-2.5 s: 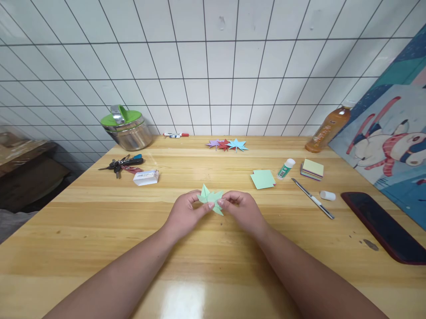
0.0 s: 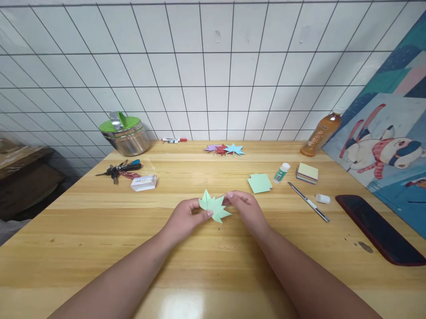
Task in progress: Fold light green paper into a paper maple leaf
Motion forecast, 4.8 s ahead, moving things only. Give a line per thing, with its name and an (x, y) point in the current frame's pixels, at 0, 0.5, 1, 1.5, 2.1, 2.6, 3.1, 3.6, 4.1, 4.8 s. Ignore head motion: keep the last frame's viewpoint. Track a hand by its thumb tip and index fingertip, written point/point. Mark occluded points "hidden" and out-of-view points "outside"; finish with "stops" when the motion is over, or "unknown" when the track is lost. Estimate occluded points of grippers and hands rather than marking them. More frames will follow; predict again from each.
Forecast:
light green paper maple leaf: (214, 206) (206, 199) (214, 207) (206, 196) (207, 198) (206, 197) (217, 190) stops
left hand: (214, 211)/(217, 208) (210, 205)/(213, 199) (214, 212)/(216, 209) (208, 202)/(211, 195) (210, 203)/(212, 195) (209, 203)/(212, 197) (206, 201)/(204, 188) (214, 212)/(219, 212) (217, 216)/(222, 217) (212, 208)/(219, 217)
right hand: (229, 193)/(221, 198) (219, 201)/(216, 202) (223, 196)/(223, 200) (229, 191)/(220, 193) (224, 198)/(223, 201) (219, 201)/(217, 194) (235, 186)/(238, 174) (252, 191)/(255, 180) (261, 186)/(258, 189) (262, 185)/(260, 187)

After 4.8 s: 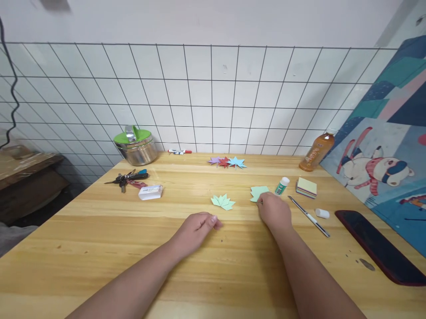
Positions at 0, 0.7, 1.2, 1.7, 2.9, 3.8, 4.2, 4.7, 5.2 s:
light green paper sheet: (258, 194) (218, 211) (220, 210) (221, 208) (221, 213) (223, 208) (220, 208) (215, 205) (224, 207)
left hand: (217, 218)/(222, 228) (213, 212)/(215, 218) (215, 213)/(216, 214) (218, 220)/(218, 220) (218, 221)/(217, 231) (218, 218)/(218, 223) (216, 216)/(215, 223) (214, 213)/(212, 220) (219, 217)/(218, 226)
right hand: (263, 198)/(261, 200) (218, 229)/(210, 225) (222, 218)/(219, 216) (222, 212)/(224, 210) (221, 213)/(223, 216) (218, 216)/(218, 215) (225, 210)/(230, 215) (229, 207)/(226, 204) (223, 213)/(224, 216)

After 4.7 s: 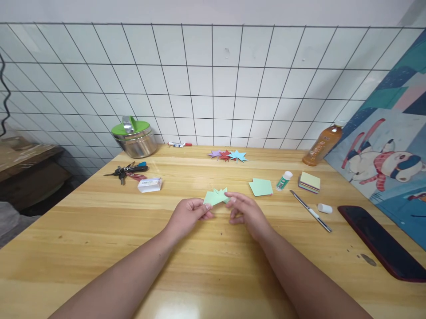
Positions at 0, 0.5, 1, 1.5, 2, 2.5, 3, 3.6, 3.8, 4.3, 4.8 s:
light green paper sheet: (214, 198) (222, 201) (225, 200) (229, 196) (221, 204) (217, 203) (218, 205) (217, 207) (219, 206) (218, 207) (220, 213)
left hand: (213, 206)/(212, 213) (218, 210)/(217, 219) (217, 208)/(217, 216) (214, 204)/(217, 208) (219, 213)/(218, 224) (215, 210)/(215, 218) (218, 214)/(217, 220) (211, 201)/(220, 213) (213, 204)/(221, 213) (214, 203)/(217, 213) (217, 211)/(223, 207)
right hand: (229, 200)/(226, 198) (223, 206)/(224, 209) (224, 204)/(225, 208) (229, 201)/(231, 205) (221, 209)/(223, 210) (229, 201)/(228, 200) (226, 204)/(231, 213) (225, 206)/(227, 211) (226, 205)/(226, 211) (227, 208)/(220, 204) (228, 216)/(217, 216)

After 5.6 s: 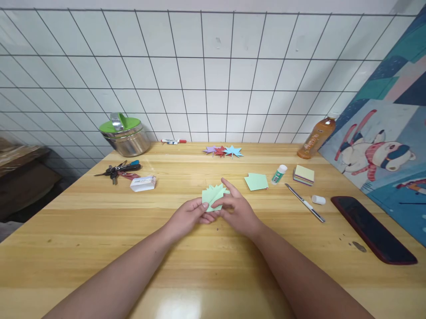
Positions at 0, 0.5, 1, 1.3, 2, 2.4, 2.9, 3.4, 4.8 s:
light green paper sheet: (212, 198) (216, 199) (220, 194) (219, 194) (215, 197) (215, 196) (218, 199) (215, 198) (220, 199)
left hand: (211, 204)/(215, 207) (215, 210)/(220, 211) (211, 210)/(216, 207) (215, 208)/(218, 209) (217, 208)/(219, 210) (215, 206)/(216, 209) (216, 207)/(217, 210) (215, 208)/(214, 212) (215, 210)/(214, 215)
right hand: (220, 210)/(213, 208) (218, 203)/(218, 204) (222, 198)/(221, 200) (221, 199)/(220, 200) (219, 201)/(220, 203) (212, 207)/(214, 198) (213, 205)/(213, 203) (218, 200)/(220, 209) (217, 206)/(216, 203)

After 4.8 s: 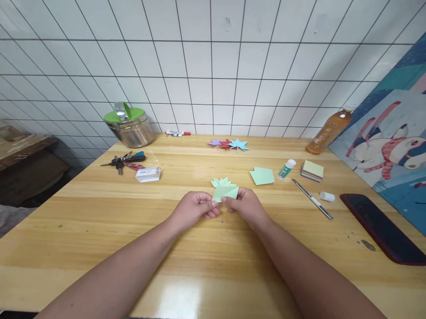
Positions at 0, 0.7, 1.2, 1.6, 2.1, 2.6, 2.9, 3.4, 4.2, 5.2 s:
light green paper sheet: (226, 192) (231, 187) (227, 191) (230, 189) (229, 190) (226, 191) (229, 188) (225, 200) (224, 204) (223, 203)
left hand: (220, 203)/(219, 208) (219, 201)/(219, 203) (217, 200)/(216, 204) (221, 198)/(218, 192) (217, 197)/(218, 198) (211, 195)/(210, 202) (216, 196)/(215, 198) (219, 202)/(214, 210) (218, 197)/(216, 204) (215, 195)/(218, 203)
right hand: (222, 198)/(221, 196) (228, 191)/(228, 189) (224, 196)/(222, 193) (226, 190)/(228, 192) (224, 193)/(224, 193) (223, 195)/(223, 195) (225, 192)/(227, 194) (222, 198)/(224, 197) (222, 197)/(221, 196) (223, 200)/(217, 197)

